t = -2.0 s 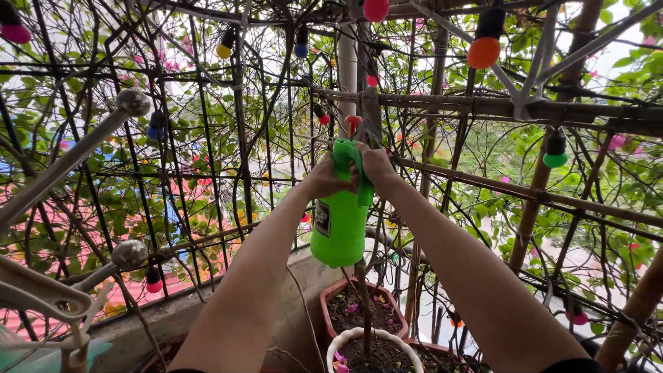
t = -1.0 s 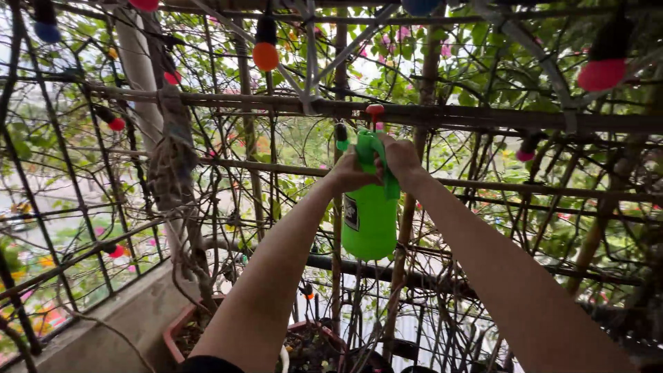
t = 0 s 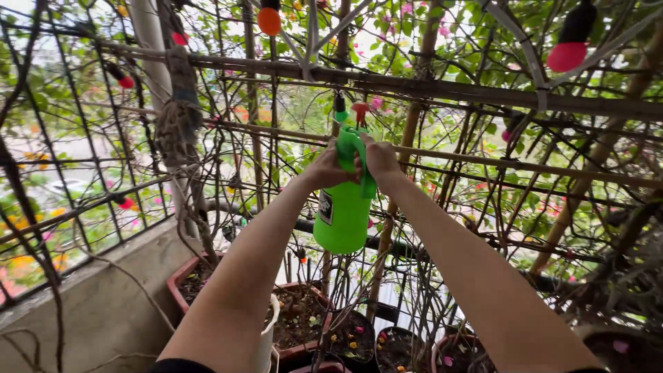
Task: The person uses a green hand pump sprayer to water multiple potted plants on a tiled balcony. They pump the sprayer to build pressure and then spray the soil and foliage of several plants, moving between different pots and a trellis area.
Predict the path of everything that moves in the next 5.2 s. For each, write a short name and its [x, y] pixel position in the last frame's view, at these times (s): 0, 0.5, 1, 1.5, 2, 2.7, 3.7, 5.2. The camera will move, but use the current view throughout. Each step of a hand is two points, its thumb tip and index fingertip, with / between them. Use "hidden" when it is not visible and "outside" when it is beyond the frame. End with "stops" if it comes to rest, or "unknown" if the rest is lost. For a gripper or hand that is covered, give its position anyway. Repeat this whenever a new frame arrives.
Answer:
green hand pump sprayer: [345, 194] [307, 206] [373, 210] [492, 233] [554, 246] [508, 278] [492, 280] outside
left hand: [364, 182]/[343, 155] [325, 189]/[301, 166] [397, 193]/[369, 161] [529, 219]/[489, 181] [593, 234]/[545, 190] [616, 306]/[645, 357] [577, 294]/[607, 333] outside
right hand: [361, 135]/[353, 154] [316, 143]/[309, 166] [391, 138]/[382, 159] [522, 157]/[505, 181] [595, 168]/[574, 192] [561, 217]/[531, 239] [522, 211]/[496, 237] outside

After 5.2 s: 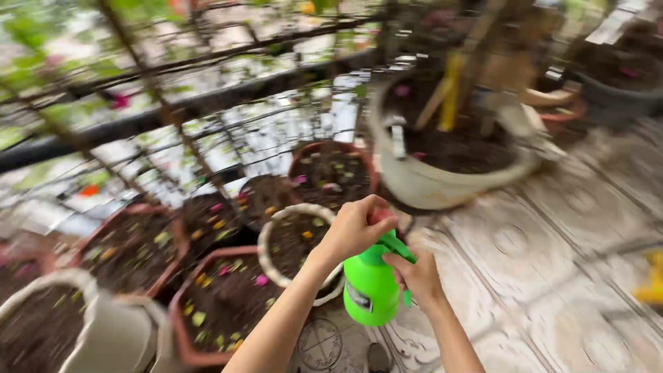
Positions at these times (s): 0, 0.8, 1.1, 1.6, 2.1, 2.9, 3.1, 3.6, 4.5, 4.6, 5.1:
green hand pump sprayer: [373, 278] [524, 143] [519, 137] [551, 121] [556, 117] [567, 110] [550, 119] [544, 124] [539, 128] [542, 127] [560, 120]
left hand: [396, 221]/[389, 209] [653, 40]/[641, 23] [598, 60]/[590, 51] [598, 88]/[585, 64] [583, 88]/[560, 56] [582, 78]/[547, 72] [563, 81]/[536, 77] [574, 79]/[540, 80] [544, 76]/[529, 80] [549, 80]/[535, 85] [555, 73]/[533, 80]
right hand: [383, 254]/[396, 272] [518, 136]/[521, 154] [527, 125]/[527, 141] [597, 86]/[613, 71] [565, 61]/[567, 54] [568, 16]/[585, 27] [544, 46]/[552, 57] [530, 37]/[544, 46] [532, 57]/[538, 72] [531, 61]/[536, 72] outside/[602, 16]

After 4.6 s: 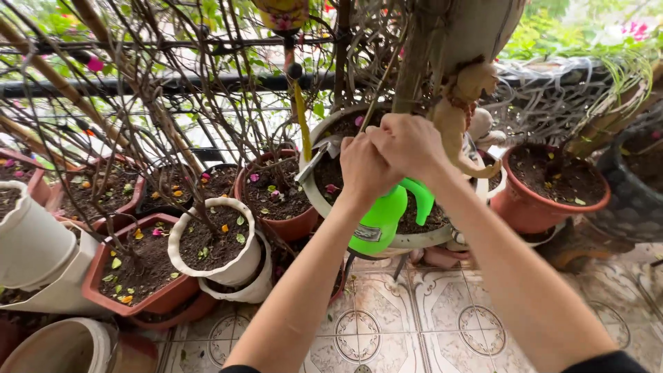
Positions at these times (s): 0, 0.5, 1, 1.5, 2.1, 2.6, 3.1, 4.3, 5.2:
left hand: [396, 155]/[385, 157] [411, 150]/[392, 151] [406, 153]/[394, 156] [409, 156]/[399, 156] [395, 148]/[387, 154] [398, 149]/[387, 155] [397, 162]/[387, 168] [400, 152]/[390, 157] [397, 154]/[382, 163]
right hand: [375, 129]/[390, 143] [376, 64]/[418, 96] [382, 127]/[395, 146] [402, 70]/[421, 86] [385, 116]/[387, 136] [395, 88]/[398, 104] [392, 103]/[405, 120] [405, 70]/[421, 91] [405, 75]/[408, 84]

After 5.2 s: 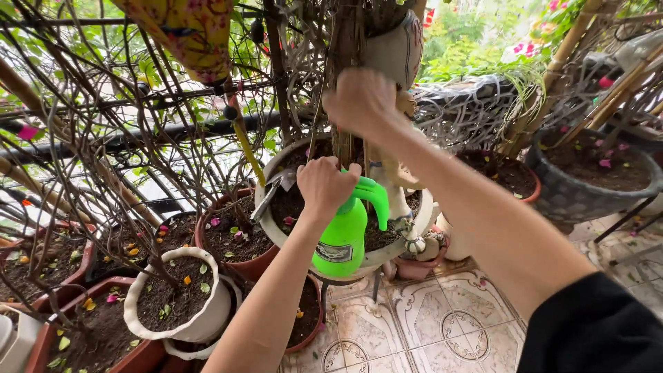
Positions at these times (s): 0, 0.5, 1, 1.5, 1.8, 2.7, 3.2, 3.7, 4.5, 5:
green hand pump sprayer: [341, 227] [337, 224] [343, 238] [342, 236] [352, 242] [530, 227] [553, 143] [596, 104] [632, 66] outside
left hand: [350, 170]/[338, 180] [350, 169]/[337, 179] [348, 183]/[341, 188] [358, 173]/[341, 181] [371, 178]/[359, 165] [574, 229]/[539, 168] [571, 134]/[558, 109] [603, 96]/[573, 75] [647, 45]/[602, 38] outside/[654, 55]
right hand: [343, 99]/[346, 108] [338, 100]/[344, 110] [336, 155]/[343, 169] [365, 168]/[361, 187] [369, 197]/[370, 230] [590, 163]/[557, 201] [584, 100]/[565, 121] [626, 42]/[603, 78] outside/[631, 33] outside

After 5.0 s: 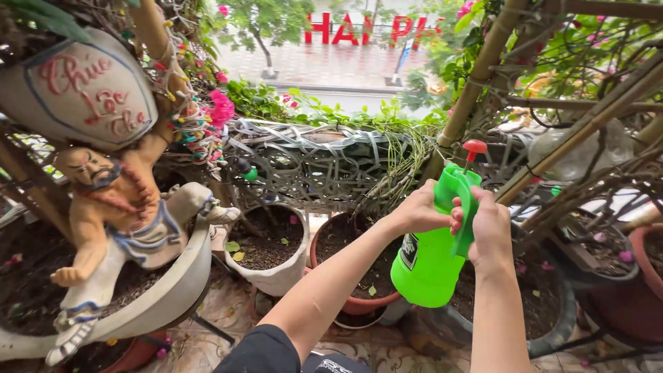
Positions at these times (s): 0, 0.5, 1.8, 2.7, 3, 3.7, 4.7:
green hand pump sprayer: [435, 240] [360, 244] [293, 196] [295, 182] [298, 145] [333, 68] [327, 107]
left hand: [461, 225]/[443, 196] [382, 231]/[373, 205] [310, 195]/[329, 149] [328, 154]/[322, 136] [331, 118]/[329, 100] [368, 43]/[369, 4] [350, 62]/[326, 42]
right hand: [471, 186]/[455, 201] [389, 198]/[376, 214] [310, 158]/[299, 171] [301, 118]/[289, 133] [298, 82]/[286, 99] outside/[307, 14] [343, 5]/[336, 50]

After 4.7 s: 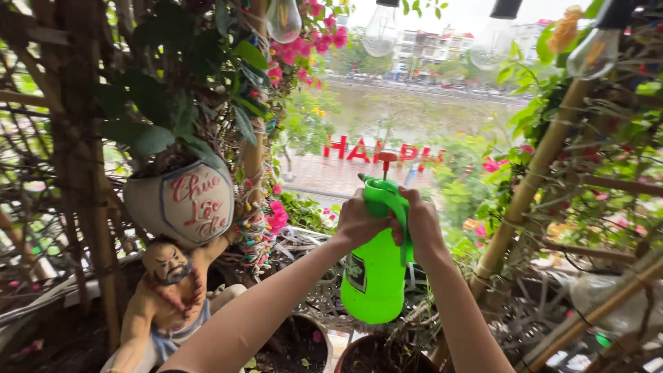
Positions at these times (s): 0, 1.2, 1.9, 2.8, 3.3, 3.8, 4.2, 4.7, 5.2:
green hand pump sprayer: [376, 255] [508, 239] [516, 225] [466, 326] [411, 314] [357, 322] [317, 327] [302, 336] [349, 358]
left hand: [397, 219]/[372, 200] [550, 206]/[507, 178] [562, 192]/[524, 159] [466, 279]/[437, 260] [413, 274]/[391, 257] [370, 283]/[355, 265] [341, 287]/[330, 272] [332, 296]/[324, 281] [379, 318]/[371, 301]
right hand: [399, 182]/[390, 211] [555, 185]/[534, 201] [576, 168]/[551, 184] [475, 251]/[467, 274] [417, 252]/[412, 267] [370, 258]/[360, 273] [337, 264]/[327, 278] [328, 273]/[317, 287] [379, 291]/[367, 306]

